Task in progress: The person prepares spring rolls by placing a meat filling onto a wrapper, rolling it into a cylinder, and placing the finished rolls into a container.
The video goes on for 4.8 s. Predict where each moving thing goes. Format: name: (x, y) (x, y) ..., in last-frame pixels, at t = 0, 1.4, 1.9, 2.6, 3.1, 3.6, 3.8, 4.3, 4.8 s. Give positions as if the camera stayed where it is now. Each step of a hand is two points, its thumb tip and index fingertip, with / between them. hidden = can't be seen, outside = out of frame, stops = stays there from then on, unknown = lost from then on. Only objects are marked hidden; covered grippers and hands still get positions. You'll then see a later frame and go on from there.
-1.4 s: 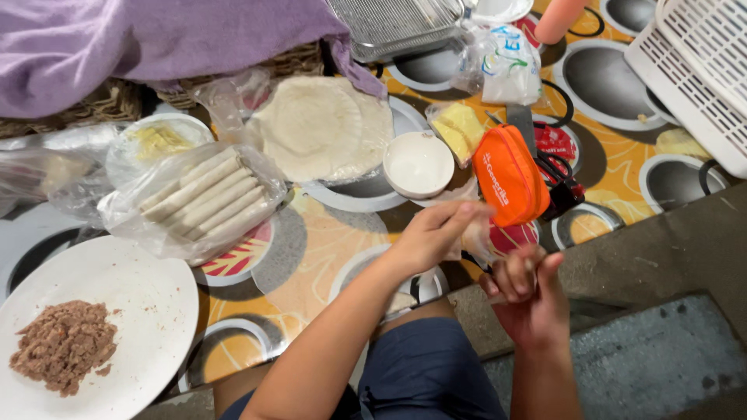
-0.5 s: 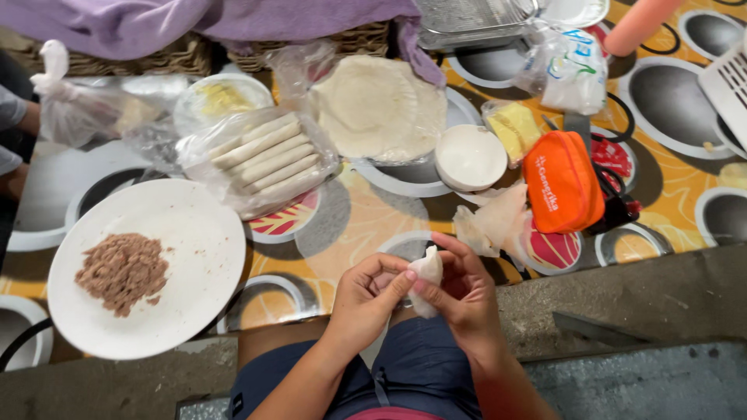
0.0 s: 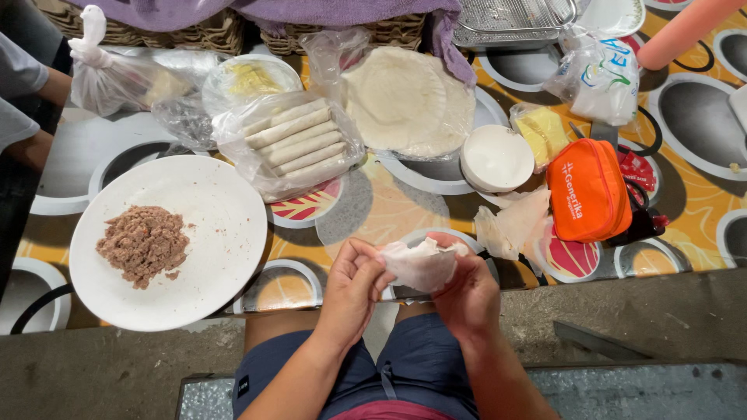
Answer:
thin translucent spring roll wrapper: (420, 264) (384, 246) (379, 242) (366, 238) stops
left hand: (381, 258)/(373, 252) (341, 233)/(337, 218) (341, 233)/(337, 221) (372, 242)/(345, 203) stops
right hand: (461, 254)/(438, 237) (427, 225)/(426, 204) (426, 223)/(426, 208) (146, 292)/(112, 236) (153, 263)/(147, 250) (135, 272)/(133, 266) (151, 267)/(148, 265) (164, 262)/(166, 249) (175, 254)/(175, 247)

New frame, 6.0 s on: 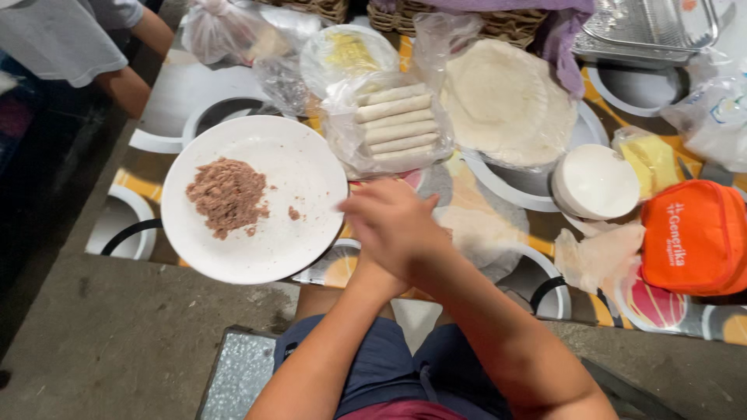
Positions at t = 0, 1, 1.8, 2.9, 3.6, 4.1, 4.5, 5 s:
small portion of minced meat filling: hidden hidden (443, 240) (448, 246) (467, 243) (469, 247) (455, 238) (455, 238)
left hand: (431, 244)/(431, 203) (429, 234)/(435, 222) (434, 244)/(438, 223) (452, 248)/(453, 234) (471, 247)/(464, 229) (471, 248)/(475, 234) (459, 258)/(460, 219) (435, 236)/(441, 218)
right hand: (358, 223)/(349, 210) (438, 243)/(436, 234) (442, 249)/(448, 230) (459, 250)/(460, 239) (476, 252)/(476, 231) (483, 256)/(485, 236) (496, 256)/(500, 225) (341, 217)/(331, 203)

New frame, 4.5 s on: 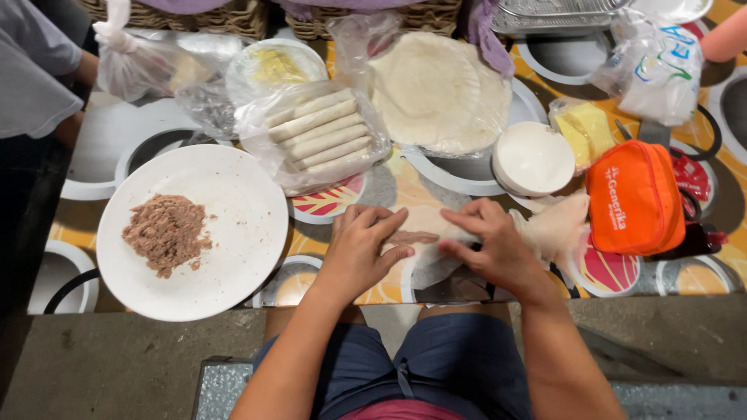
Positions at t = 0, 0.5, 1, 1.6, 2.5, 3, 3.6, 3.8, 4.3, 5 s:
small portion of minced meat filling: (412, 238) (412, 238) (412, 238) (412, 238) (405, 233) (408, 236) (400, 238) (390, 238) (401, 237) (406, 235)
left hand: (408, 255)/(403, 216) (381, 238)/(385, 218) (387, 247)/(376, 213) (389, 258)/(366, 203) (379, 238)/(379, 228) (385, 245)/(384, 224) (390, 247)/(388, 227) (385, 241)/(386, 229) (398, 241)/(398, 224) (397, 247)/(393, 222)
right hand: (445, 246)/(444, 215) (270, 240)/(257, 228) (175, 253)/(171, 218) (207, 241)/(208, 226) (431, 234)/(428, 226) (444, 247)/(445, 226) (416, 257)/(413, 229) (395, 248)/(392, 233) (407, 242)/(404, 232) (433, 246)/(431, 228)

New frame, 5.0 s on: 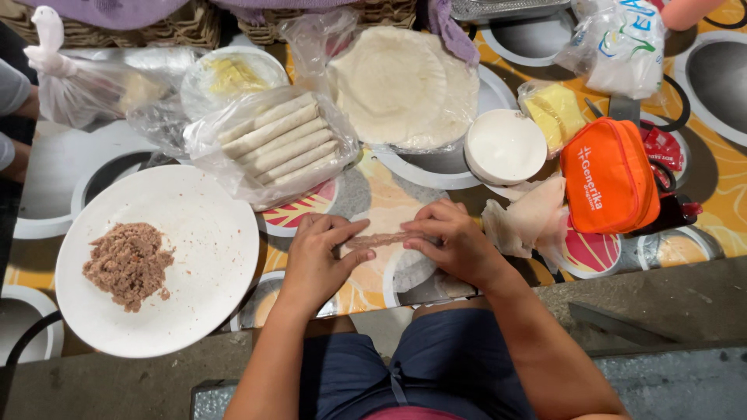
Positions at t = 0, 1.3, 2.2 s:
left hand: (372, 253)/(366, 229) (374, 263)/(352, 205) (376, 267)/(357, 215)
right hand: (408, 249)/(404, 232) (246, 280)/(235, 269) (198, 296)/(197, 294)

